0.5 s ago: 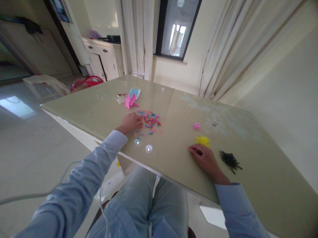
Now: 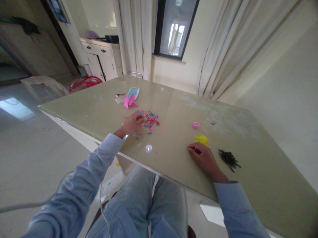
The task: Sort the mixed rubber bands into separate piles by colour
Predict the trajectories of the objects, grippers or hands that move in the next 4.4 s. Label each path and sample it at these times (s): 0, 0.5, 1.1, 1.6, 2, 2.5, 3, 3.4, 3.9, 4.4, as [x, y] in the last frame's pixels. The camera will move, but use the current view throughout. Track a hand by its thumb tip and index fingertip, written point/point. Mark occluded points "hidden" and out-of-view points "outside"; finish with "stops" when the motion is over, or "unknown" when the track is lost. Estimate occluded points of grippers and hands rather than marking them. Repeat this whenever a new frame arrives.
yellow rubber band: hidden [176, 133] [203, 144] [202, 139] hidden hidden hidden hidden hidden hidden
left hand: [144, 119]/[144, 122] [178, 133]/[175, 136] [208, 144]/[202, 146] [203, 137]/[200, 137] [203, 135]/[203, 138] [178, 142]/[179, 143] [167, 145]/[171, 146] [164, 144]/[168, 144] [166, 145]/[169, 147] [165, 143]/[169, 143]
right hand: [189, 148]/[188, 149] [189, 148]/[188, 150] [189, 148]/[189, 152] [189, 149]/[187, 148] [188, 149]/[186, 147] [189, 149]/[187, 149] [174, 136]/[173, 137] [139, 120]/[137, 115] [141, 123]/[140, 126] [141, 120]/[138, 122]

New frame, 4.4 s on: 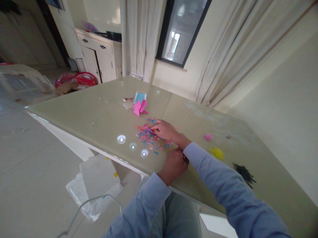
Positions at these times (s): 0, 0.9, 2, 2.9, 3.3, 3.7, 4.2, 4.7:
yellow rubber band: hidden hidden [157, 128] [247, 151] [254, 157] [222, 153] hidden hidden
left hand: [185, 157]/[188, 157] [186, 158]/[188, 158] [186, 159]/[189, 162] [187, 158]/[189, 159] [189, 158]/[189, 159] [190, 158]/[188, 158] [189, 157]/[189, 158] [152, 138]/[151, 134]
right hand: [156, 130]/[151, 131] [156, 129]/[154, 132] [158, 128]/[159, 128] [251, 159]/[249, 158] [259, 164]/[256, 164] [225, 154]/[222, 154] [220, 155]/[215, 153] [206, 161]/[201, 160]

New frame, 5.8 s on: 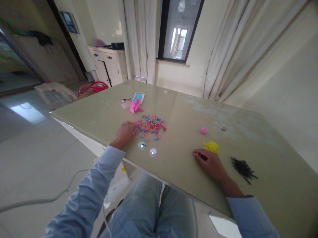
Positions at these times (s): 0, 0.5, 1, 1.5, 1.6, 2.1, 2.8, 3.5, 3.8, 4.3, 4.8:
yellow rubber band: hidden hidden hidden hidden hidden hidden [166, 142] [211, 143] [217, 145] hidden hidden
left hand: [135, 128]/[138, 128] [137, 129]/[138, 129] [138, 128]/[139, 128] [140, 125]/[140, 127] [139, 125]/[140, 127] [141, 125]/[142, 128] [161, 139]/[163, 138] [209, 141]/[209, 142] [216, 142]/[215, 145] [210, 141]/[213, 142] [194, 152]/[195, 153]

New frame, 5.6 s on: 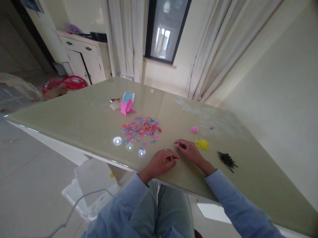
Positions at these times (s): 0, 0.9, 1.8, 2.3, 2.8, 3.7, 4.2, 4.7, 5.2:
pink rubber band: hidden [183, 139] [242, 174] [254, 183] [248, 179] hidden hidden hidden [244, 175]
left hand: [177, 161]/[180, 161] [176, 157]/[176, 158] [174, 156]/[171, 153] [172, 154]/[168, 152] [173, 154]/[169, 152] [175, 155]/[171, 153] [177, 156]/[173, 154] [176, 155]/[173, 154] [161, 148]/[160, 148]
right hand: [177, 145]/[174, 144] [185, 139]/[184, 143] [248, 177]/[243, 179] [257, 181]/[252, 184] [252, 179]/[247, 179] [245, 178]/[240, 177] [232, 167]/[229, 167] [231, 166]/[228, 166] [209, 168]/[206, 168]

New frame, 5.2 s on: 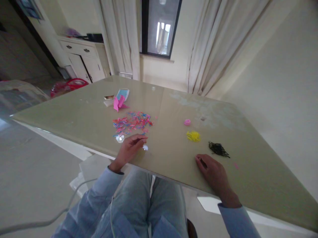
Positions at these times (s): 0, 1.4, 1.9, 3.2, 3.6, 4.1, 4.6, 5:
pink rubber band: hidden [162, 136] [193, 144] [238, 166] stops
left hand: [146, 139]/[147, 139] [164, 140]/[163, 143] [196, 148]/[191, 149] [238, 166]/[235, 166] [214, 153]/[214, 155] [163, 148]/[163, 150] [168, 162]/[166, 163] [168, 160]/[167, 161]

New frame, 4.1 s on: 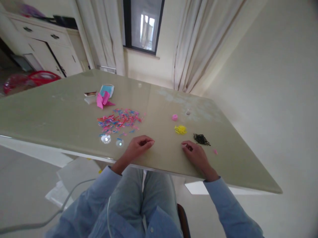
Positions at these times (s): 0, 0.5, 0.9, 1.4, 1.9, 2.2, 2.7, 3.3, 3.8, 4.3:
pink rubber band: hidden hidden [138, 128] [149, 125] [174, 134] [185, 138] [198, 144] [216, 150] stops
left hand: [153, 143]/[153, 145] [158, 155]/[157, 156] [159, 154]/[158, 154] [157, 153]/[156, 155] [157, 152]/[156, 154] [157, 151]/[156, 154] [156, 149]/[155, 153] [157, 150]/[154, 153] [156, 150]/[154, 152] [144, 139]/[143, 143]
right hand: [183, 146]/[181, 145] [142, 131]/[141, 130] [141, 127]/[140, 129] [151, 126]/[153, 130] [175, 136]/[175, 138] [184, 140]/[183, 141] [196, 146]/[195, 151] [216, 151]/[215, 153] [215, 151]/[213, 150] [177, 148]/[175, 149]

